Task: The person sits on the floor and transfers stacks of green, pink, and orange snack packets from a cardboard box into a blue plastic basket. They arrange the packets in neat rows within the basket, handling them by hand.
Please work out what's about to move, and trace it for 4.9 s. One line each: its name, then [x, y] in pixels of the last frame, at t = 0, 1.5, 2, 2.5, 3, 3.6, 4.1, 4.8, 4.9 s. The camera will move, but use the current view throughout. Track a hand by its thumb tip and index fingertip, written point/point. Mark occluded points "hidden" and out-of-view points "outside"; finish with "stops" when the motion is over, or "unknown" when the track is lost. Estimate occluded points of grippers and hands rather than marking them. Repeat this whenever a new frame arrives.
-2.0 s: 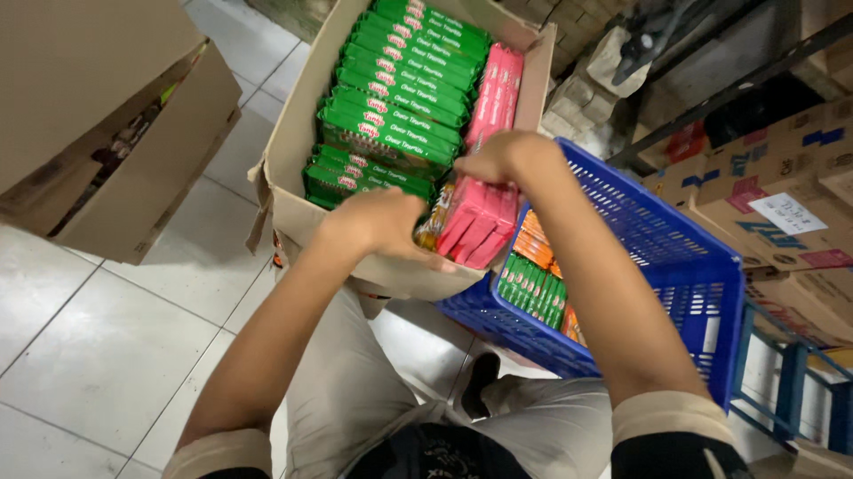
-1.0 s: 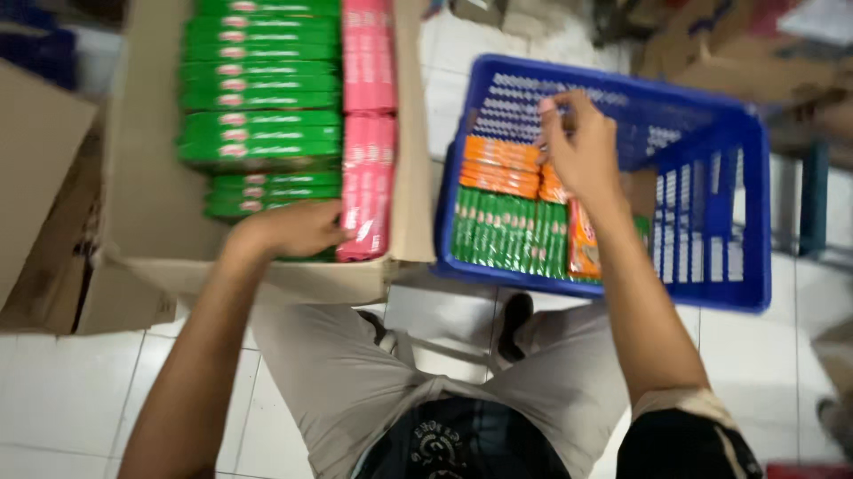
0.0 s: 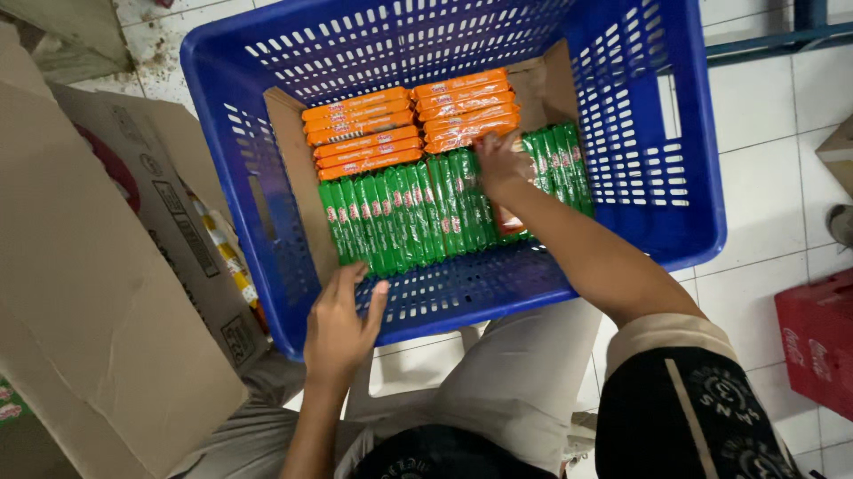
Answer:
stack of orange Tango wafer packets: [464, 96] [455, 96] [385, 156] [330, 279] outside outside outside stops
single orange Tango wafer packet: [509, 193] [534, 166] stops
left hand: [386, 295]/[369, 276] [378, 291]/[362, 295] [372, 305]/[343, 269] [269, 472]/[224, 399] outside outside outside [340, 298]/[335, 306] [340, 296]/[332, 302]
right hand: [476, 153]/[494, 138] [480, 126]/[468, 78] [416, 226]/[437, 176] [420, 304]/[389, 264] [354, 316]/[358, 288] [349, 322]/[359, 294] [358, 312]/[365, 286] [359, 330]/[383, 323] [364, 332]/[386, 321]

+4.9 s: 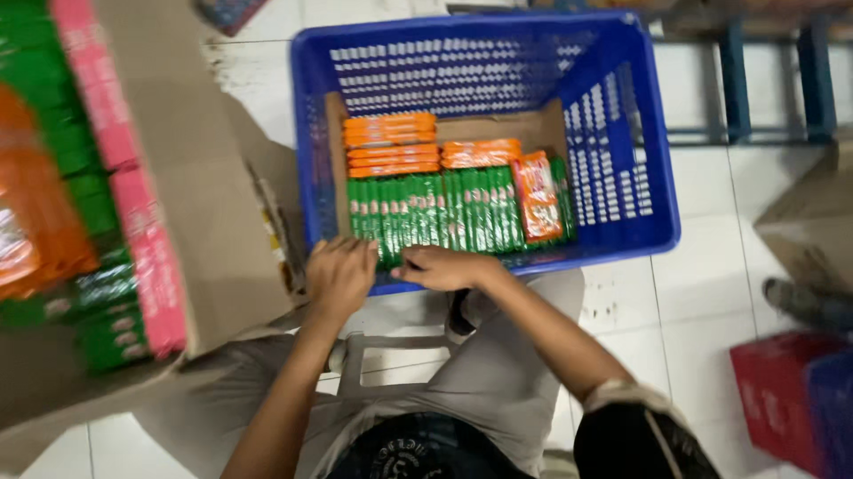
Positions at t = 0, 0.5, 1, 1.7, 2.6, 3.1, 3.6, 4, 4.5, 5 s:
stack of orange Tango wafer packets: [480, 153] [478, 149] [480, 148] [478, 99] outside [62, 220] [52, 216] stops
left hand: [378, 251]/[368, 259] [381, 255]/[371, 238] [385, 255]/[371, 258] [380, 253]/[363, 244] outside [81, 289]/[75, 258] [233, 340]/[180, 298] [376, 265]/[371, 261] [383, 266]/[375, 269] [386, 265]/[375, 269]
right hand: [397, 281]/[411, 282] [468, 163]/[469, 127] [460, 166]/[464, 138] [511, 84]/[499, 78] [381, 246]/[386, 226] [377, 265]/[386, 252] [373, 275]/[383, 263] [378, 268]/[391, 270] [399, 175]/[389, 149] [391, 178]/[379, 143]

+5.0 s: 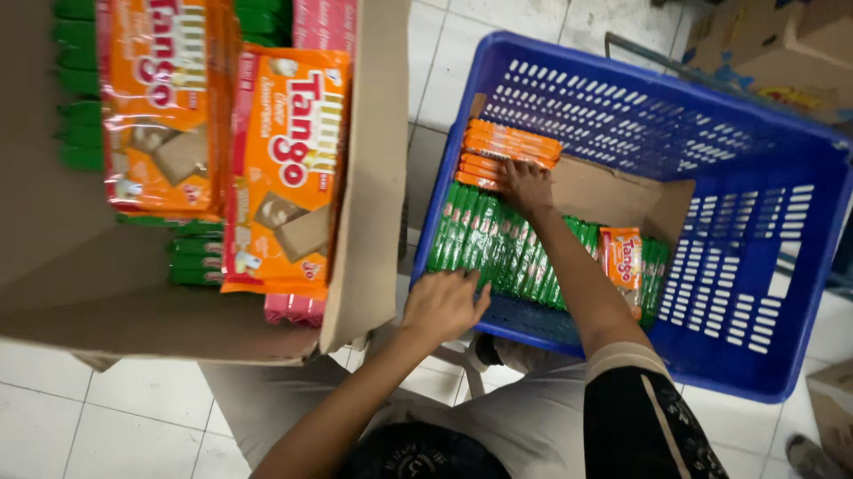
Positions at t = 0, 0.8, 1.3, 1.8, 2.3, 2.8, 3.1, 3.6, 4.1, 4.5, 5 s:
stack of orange Tango wafer packets: [501, 174] [610, 241] [294, 326] outside outside outside outside outside outside [138, 242] [213, 245]
left hand: [490, 299]/[472, 294] [510, 423]/[466, 292] outside outside outside outside outside outside outside outside outside
right hand: [500, 198]/[504, 161] [608, 302]/[614, 247] [443, 426]/[441, 264] [43, 435]/outside [5, 330]/[11, 218] outside/[15, 120] outside outside [117, 314]/[33, 195] [214, 288]/[146, 208] [209, 250]/[201, 216]

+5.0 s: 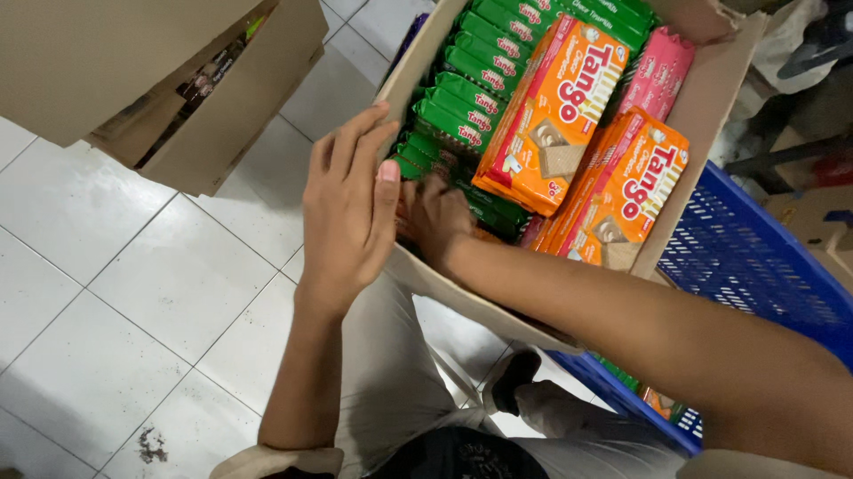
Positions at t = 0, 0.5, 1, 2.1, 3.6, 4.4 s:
stack of orange Tango wafer packets: [552, 114] [552, 114] [552, 114] [572, 61] [779, 199] [680, 84]
stack of orange Tango wafer packets: [617, 197] [617, 197] [617, 197] [617, 197] [626, 225] [495, 172]
stack of orange Tango wafer packets: [416, 220] [401, 209] [437, 236] stops
left hand: [389, 172]/[401, 133] [402, 175]/[407, 148] [370, 250]/[385, 233] [432, 228]/[404, 200] [622, 305]/[592, 203] [463, 246]/[456, 156]
right hand: [407, 222]/[419, 192] [423, 228]/[401, 189] [605, 192]/[589, 175] [574, 94]/[625, 7] outside [694, 124]/[756, 95]

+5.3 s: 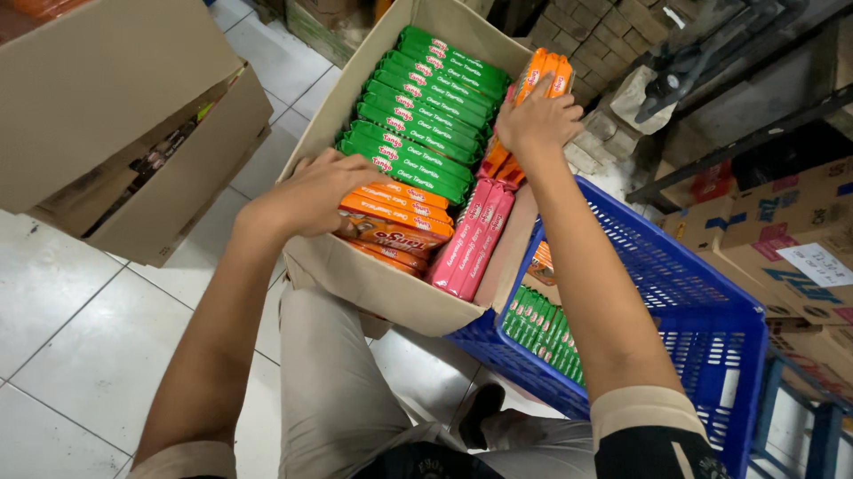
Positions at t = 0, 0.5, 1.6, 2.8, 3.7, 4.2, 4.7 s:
stack of orange Tango wafer packets: [525, 117] [525, 120] [528, 120] [542, 126] stops
stack of orange Tango wafer packets: [392, 217] [384, 211] [391, 207] [390, 207] [410, 203] [393, 194] [393, 194]
stack of orange Tango wafer packets: [542, 261] [542, 261] [542, 261] [551, 254] [619, 283] [632, 282] [531, 224]
left hand: [347, 229]/[392, 196] [331, 214]/[353, 196] [353, 211]/[376, 175] [367, 227]/[388, 175] [416, 225]/[408, 169] [651, 360]/[606, 265] [551, 270]/[530, 221]
right hand: [510, 101]/[556, 82] [512, 105]/[562, 86] [516, 95]/[541, 66] [549, 272]/[560, 246] [615, 310]/[638, 298] [615, 328]/[625, 299] [583, 313]/[556, 241]

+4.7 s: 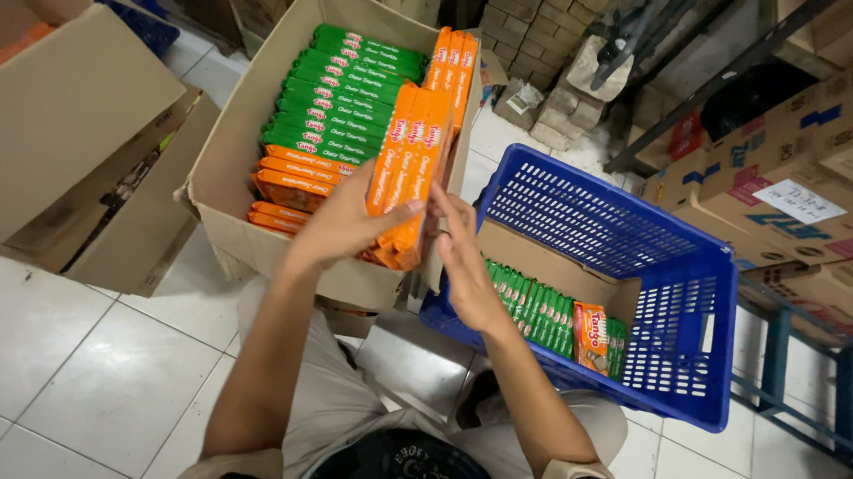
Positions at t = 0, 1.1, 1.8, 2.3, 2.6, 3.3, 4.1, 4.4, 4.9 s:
stack of orange Tango wafer packets: [407, 173] [422, 194] [428, 192] [407, 190] [400, 192] [393, 202] [439, 187] [430, 193] [423, 190]
single orange Tango wafer packet: [590, 338] [590, 338] [590, 338] [605, 331] [596, 283] [548, 229] [508, 235] stops
stack of green Tango wafer packets: [475, 280] [475, 280] [475, 280] [475, 280] [475, 280] [475, 280] [477, 300] [483, 295] [557, 249]
left hand: [429, 213]/[415, 174] [432, 239]/[403, 199] [431, 226]/[425, 178] [426, 230]/[415, 174] [433, 231]/[419, 177] [418, 231]/[400, 181] [428, 218]/[410, 169] [419, 243]/[406, 202] [410, 228]/[404, 202]
right hand: [446, 242]/[434, 186] [467, 260]/[465, 225] [504, 324]/[512, 315] [574, 348]/[612, 323] [554, 297]/[576, 271] [496, 262]/[504, 245] [475, 262]/[484, 255] [468, 282]/[500, 260] [601, 269]/[633, 251]

